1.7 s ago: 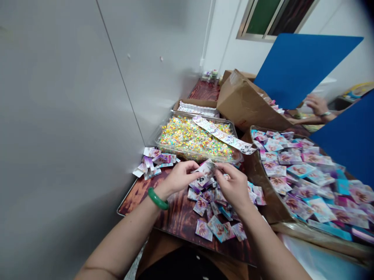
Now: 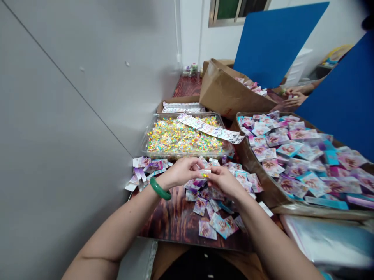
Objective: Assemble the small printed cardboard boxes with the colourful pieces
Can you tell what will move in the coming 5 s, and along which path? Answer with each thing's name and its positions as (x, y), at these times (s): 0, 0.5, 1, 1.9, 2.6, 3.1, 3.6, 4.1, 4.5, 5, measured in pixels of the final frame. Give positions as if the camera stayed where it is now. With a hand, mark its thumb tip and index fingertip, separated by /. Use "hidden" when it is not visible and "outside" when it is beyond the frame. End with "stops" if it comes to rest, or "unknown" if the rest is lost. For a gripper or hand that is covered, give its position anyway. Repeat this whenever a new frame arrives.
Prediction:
printed sticker strip: (205, 173) (200, 192) (199, 190) (201, 179) hidden hidden hidden hidden hidden hidden
packet of colourful pieces: (205, 177) (196, 193) (195, 191) hidden hidden hidden hidden hidden hidden hidden
small printed cardboard box: hidden hidden (153, 162) (191, 183) (193, 185) (193, 184) (196, 183) (189, 187) (186, 187) (185, 189)
left hand: (202, 176)/(204, 171) (178, 175)/(177, 172) (159, 165)/(158, 157) (193, 187)/(190, 176) (195, 191)/(192, 179) (191, 185)/(194, 181) (193, 185)/(195, 182) (187, 180)/(191, 182) (185, 179)/(189, 180) (181, 181)/(185, 182)
right hand: (203, 174)/(203, 176) (197, 191)/(199, 195) (197, 189)/(197, 189) (203, 178)/(204, 178) (203, 180)/(200, 181) (194, 184)/(196, 183) (195, 185)/(195, 180) (193, 184)/(192, 184) (193, 193)/(185, 188) (190, 191)/(188, 189)

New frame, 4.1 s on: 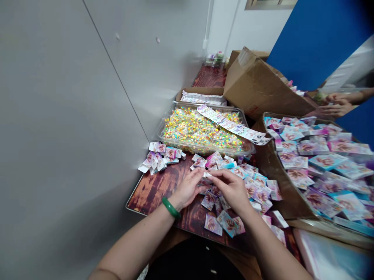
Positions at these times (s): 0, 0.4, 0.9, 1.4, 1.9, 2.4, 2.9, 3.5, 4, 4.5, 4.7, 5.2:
printed sticker strip: (233, 126) (233, 126) (233, 126) (233, 126) (233, 126) (233, 126) (233, 126) (233, 126) (233, 126) (233, 126) (233, 126) (223, 118)
left hand: (204, 171)/(207, 173) (203, 170)/(206, 172) (198, 170)/(200, 173) (199, 165)/(200, 170) (198, 162)/(199, 169) (203, 171)/(206, 173) (200, 169)/(205, 180) (199, 174)/(200, 181) (200, 175)/(201, 178) (201, 177)/(202, 177) (200, 176)/(202, 176) (197, 175)/(195, 172)
right hand: (210, 177)/(209, 176) (209, 185)/(201, 178) (206, 183)/(204, 180) (208, 189)/(200, 182) (205, 185)/(201, 180) (209, 180)/(205, 174) (209, 181)/(206, 168) (207, 184)/(205, 180) (206, 185)/(209, 182) (206, 186)/(210, 182) (206, 185)/(206, 179) (242, 133)/(244, 130)

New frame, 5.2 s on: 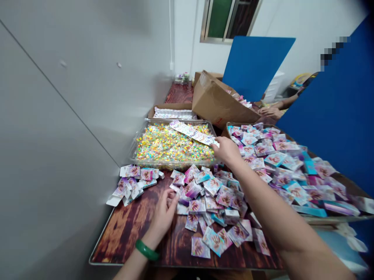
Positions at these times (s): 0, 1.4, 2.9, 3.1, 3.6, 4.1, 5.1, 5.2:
printed sticker strip: (195, 133) (195, 186) (187, 204) (189, 202) (199, 175) (186, 199) (188, 196) (189, 194)
packet of colourful pieces: hidden hidden hidden hidden (193, 179) (182, 200) (190, 196) (191, 194)
left hand: (177, 196)/(175, 192) (191, 190)/(187, 179) (174, 149)/(174, 149) (182, 145)/(181, 143) (194, 178)/(193, 173) (169, 189)/(170, 184) (172, 188)/(174, 188) (174, 188)/(176, 187)
right hand: (212, 146)/(213, 142) (201, 181)/(200, 185) (191, 203)/(189, 209) (193, 201)/(192, 208) (197, 179)/(197, 181) (184, 200)/(184, 201) (194, 198)/(189, 192) (196, 198)/(189, 192)

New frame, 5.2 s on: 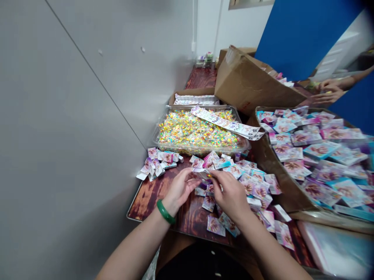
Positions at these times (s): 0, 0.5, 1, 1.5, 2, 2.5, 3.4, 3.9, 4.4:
small printed cardboard box: (198, 173) (199, 183) (200, 183) (199, 180) (201, 175) (206, 176) (198, 171) (201, 177) hidden
printed sticker strip: (227, 124) (227, 124) (227, 124) (227, 124) (227, 124) (227, 124) (227, 124) (227, 124) (213, 116)
left hand: (193, 170)/(194, 169) (196, 172)/(199, 176) (196, 170)/(199, 175) (192, 170)/(198, 177) (198, 177)/(202, 170) (203, 177)/(202, 174) (195, 170)/(197, 170) (197, 169)/(201, 168) (195, 167)/(193, 164)
right hand: (214, 180)/(207, 174) (208, 180)/(205, 177) (205, 183)/(203, 185) (198, 181)/(203, 181) (206, 174)/(202, 170) (203, 178)/(202, 170) (205, 179)/(198, 175) (208, 175)/(202, 167) (231, 130)/(237, 121)

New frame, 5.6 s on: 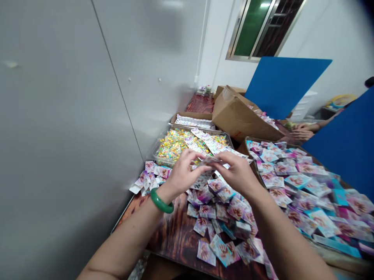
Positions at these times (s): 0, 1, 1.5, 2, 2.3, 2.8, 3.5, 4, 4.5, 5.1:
printed sticker strip: (209, 163) (204, 184) (196, 205) (206, 199) (207, 194) (201, 197) (209, 197) (207, 194) (201, 196) (196, 195)
packet of colourful pieces: hidden hidden hidden hidden hidden (198, 200) (204, 199) (202, 193) (199, 198) hidden
small printed cardboard box: hidden hidden hidden hidden hidden hidden (179, 176) (189, 193) (191, 195) (192, 197)
left hand: (209, 169)/(207, 161) (199, 177)/(198, 183) (178, 157)/(176, 155) (182, 151)/(183, 153) (198, 190)/(207, 185) (188, 198)/(199, 191) (172, 185)/(174, 173) (189, 201)/(189, 187) (188, 186)/(188, 188) (189, 190)/(188, 186)
right hand: (212, 163)/(209, 163) (206, 193)/(202, 190) (197, 206)/(193, 209) (204, 200)/(202, 197) (204, 194)/(203, 190) (200, 198)/(199, 193) (206, 197)/(206, 193) (205, 194)/(204, 188) (204, 197)/(201, 191) (197, 197)/(195, 195)

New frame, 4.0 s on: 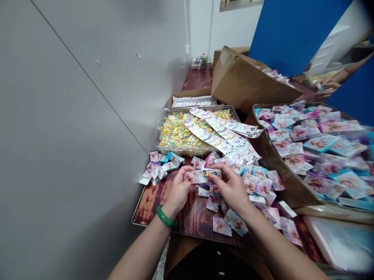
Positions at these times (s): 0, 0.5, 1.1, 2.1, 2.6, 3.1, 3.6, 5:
printed sticker strip: (212, 175) (206, 178) (201, 178) hidden hidden hidden hidden hidden
small printed cardboard box: (194, 177) (197, 178) (198, 180) (198, 180) (202, 179) (204, 180) (202, 178) (198, 181)
left hand: (195, 184)/(193, 171) (192, 170)/(193, 172) (194, 173)/(193, 170) (196, 178)/(201, 178) (200, 182)/(206, 177) (202, 181)/(206, 175) (195, 171)/(206, 178) (195, 168)/(202, 180)
right hand: (211, 175)/(209, 170) (211, 178)/(207, 172) (203, 179)/(201, 177) (206, 178)/(204, 173) (206, 178)/(207, 180) (202, 182)/(200, 176) (203, 180)/(200, 176) (205, 181)/(196, 174)

